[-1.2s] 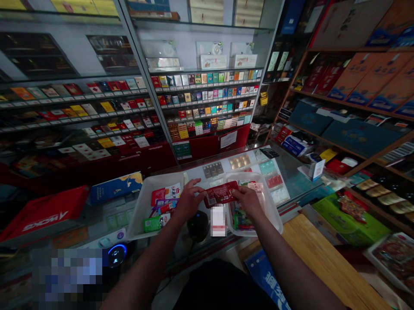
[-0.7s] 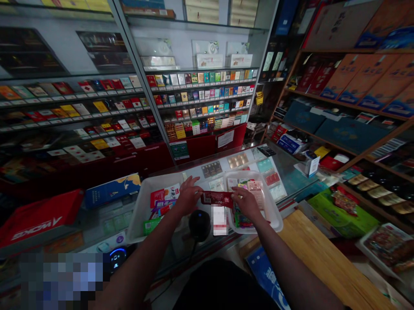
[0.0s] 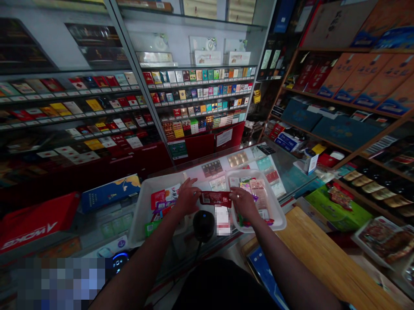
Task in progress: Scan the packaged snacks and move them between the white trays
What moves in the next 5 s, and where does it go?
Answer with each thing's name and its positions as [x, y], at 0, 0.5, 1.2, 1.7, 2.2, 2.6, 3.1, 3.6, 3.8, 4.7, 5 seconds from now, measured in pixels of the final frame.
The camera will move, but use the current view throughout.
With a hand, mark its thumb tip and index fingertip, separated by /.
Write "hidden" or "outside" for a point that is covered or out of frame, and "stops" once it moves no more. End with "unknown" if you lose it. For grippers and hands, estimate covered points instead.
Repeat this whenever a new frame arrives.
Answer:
dark red snack packet: [215, 199] [186, 198] [167, 208] [166, 204] [165, 200] stops
green candy stick pack: hidden hidden [245, 209] [245, 209] [245, 209] [245, 209] [245, 209] [245, 202] [241, 199] [206, 199] [204, 202]
left hand: [198, 193]/[201, 195] [164, 194]/[167, 196] [149, 209]/[150, 206] [177, 207]/[179, 202] [218, 207]/[220, 199] [240, 207]/[243, 202] [241, 203]/[243, 194] [243, 203]/[243, 199] [240, 198]/[240, 197] [198, 203]/[201, 201] [193, 203]/[196, 201]
right hand: [231, 194]/[229, 198] [198, 194]/[198, 197] [178, 204]/[178, 203] [197, 203]/[197, 201] [231, 204]/[231, 202] [255, 209]/[249, 205] [257, 209]/[251, 203] [256, 202]/[252, 199] [256, 198]/[251, 196] [217, 199]/[213, 198] [213, 202]/[208, 201]

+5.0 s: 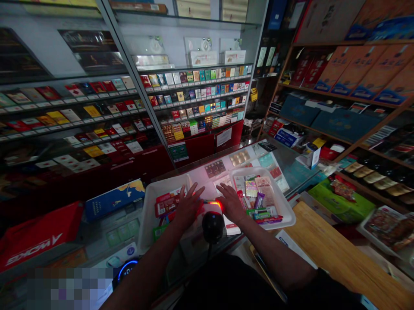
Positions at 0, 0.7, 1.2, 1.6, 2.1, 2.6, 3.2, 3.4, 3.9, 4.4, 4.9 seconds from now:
green candy stick pack: [211, 202] [211, 203] [195, 199] [178, 211] stops
left hand: [201, 204]/[204, 203] [201, 207]/[204, 205] [183, 204]/[186, 203] [167, 213]/[172, 204] [187, 207]/[189, 203] [220, 200]/[222, 196] [246, 192]/[247, 185] [249, 192]/[250, 182] [251, 192]/[249, 180] [247, 193]/[244, 188] [239, 187]/[239, 185]
right hand: [220, 202]/[215, 201] [219, 203]/[216, 203] [202, 201]/[200, 201] [186, 206]/[182, 204] [197, 203]/[194, 202] [229, 198]/[227, 194] [258, 194]/[257, 182] [257, 192]/[256, 180] [257, 192]/[254, 178] [258, 187]/[255, 181] [258, 183]/[253, 180]

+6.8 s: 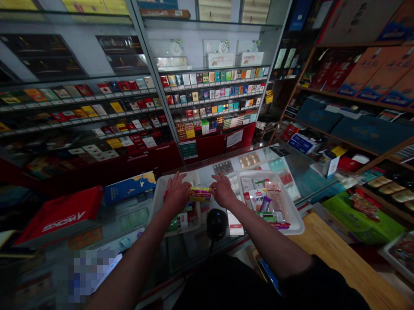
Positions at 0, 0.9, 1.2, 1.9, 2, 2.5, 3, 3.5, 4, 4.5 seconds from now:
yellow and pink snack packet: [200, 194] [176, 216] stops
purple candy bar: [265, 204] [265, 204] [265, 204] [265, 204] [265, 204] [265, 204] [266, 203] [264, 196] [259, 191] [249, 196]
left hand: [188, 189]/[190, 188] [162, 210]/[167, 206] [173, 206]/[177, 197] [225, 197]/[228, 189] [231, 198]/[234, 190] [262, 205]/[261, 201] [266, 204]/[265, 202] [261, 204]/[257, 198] [251, 198]/[249, 192] [239, 195]/[239, 194]
right hand: [211, 189]/[209, 189] [183, 208]/[181, 202] [185, 207]/[183, 197] [234, 195]/[235, 191] [242, 194]/[243, 190] [271, 199]/[267, 192] [269, 201]/[263, 197] [275, 194]/[270, 189] [273, 191]/[267, 184] [263, 189]/[259, 186]

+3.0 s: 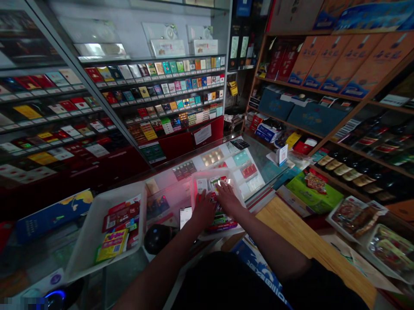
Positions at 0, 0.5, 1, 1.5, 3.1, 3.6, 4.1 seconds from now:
purple candy bar: [218, 205] [216, 199] [208, 195] [194, 204] [175, 212] [161, 212] [124, 231]
left hand: [215, 209]/[216, 205] [210, 210]/[208, 202] [198, 205]/[197, 199] [182, 206]/[182, 205] unknown
right hand: [220, 203]/[215, 200] [225, 195]/[220, 191] [221, 194]/[215, 188] [208, 194]/[205, 191] [188, 208]/[186, 211] [172, 207]/[172, 211] [131, 229]/[133, 229]

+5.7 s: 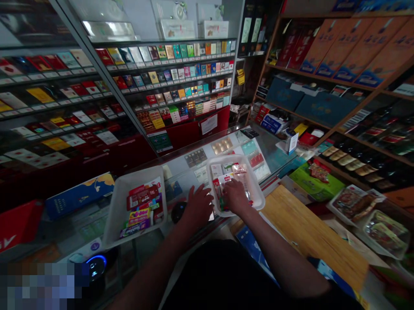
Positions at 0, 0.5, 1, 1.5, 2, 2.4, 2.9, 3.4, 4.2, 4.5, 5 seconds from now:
green candy stick pack: [234, 201] [234, 201] [233, 200] [231, 196] [217, 188] [195, 192] [183, 192] [184, 194] [174, 192] [161, 198] [157, 201]
left hand: [211, 206]/[215, 201] [229, 207]/[231, 203] [228, 203]/[230, 201] [224, 196]/[227, 193] [210, 188]/[214, 189] [185, 194]/[190, 193] [170, 197]/[176, 194] [172, 200]/[175, 198] [157, 201]/[162, 198] [141, 208]/[149, 198] [148, 203]/[152, 196]
right hand: [224, 193]/[224, 194] [243, 199]/[239, 201] [240, 198]/[235, 199] [239, 191]/[233, 193] [228, 185]/[223, 185] [204, 189]/[200, 187] [191, 189]/[185, 188] [191, 190]/[186, 187] [178, 193]/[173, 188] [164, 199]/[158, 197] [168, 200]/[160, 194]

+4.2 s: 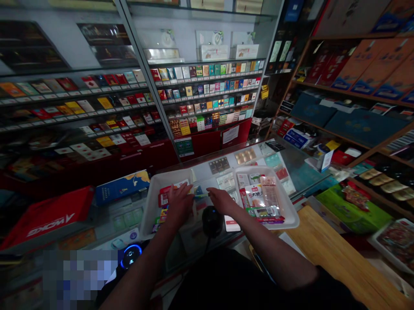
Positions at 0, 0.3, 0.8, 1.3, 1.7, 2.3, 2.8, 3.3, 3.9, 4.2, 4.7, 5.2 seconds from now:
green candy stick pack: [201, 195] [189, 199] [185, 201] [174, 198] stops
thin red snack stick: hidden hidden hidden hidden [257, 215] [257, 215] [259, 211] [253, 202] [222, 193] [215, 196] [213, 199] [214, 200]
left hand: [192, 200]/[196, 198] [178, 205]/[185, 196] [185, 200]/[188, 195] [234, 202]/[236, 199] [255, 207]/[256, 206] [261, 208]/[259, 206] [260, 206]/[260, 204] [250, 197]/[252, 199] [214, 190]/[215, 192] [205, 190]/[207, 194] [201, 197]/[203, 196] [201, 195]/[203, 194]
right hand: [211, 195]/[205, 190] [198, 200]/[192, 197] [203, 201]/[195, 194] [241, 197]/[238, 187] [267, 202]/[264, 199] [276, 207]/[271, 204] [276, 206]/[272, 206] [268, 198]/[264, 199] [234, 190]/[230, 192] [224, 192]/[222, 196] [222, 196]/[218, 196] [221, 196]/[217, 192]

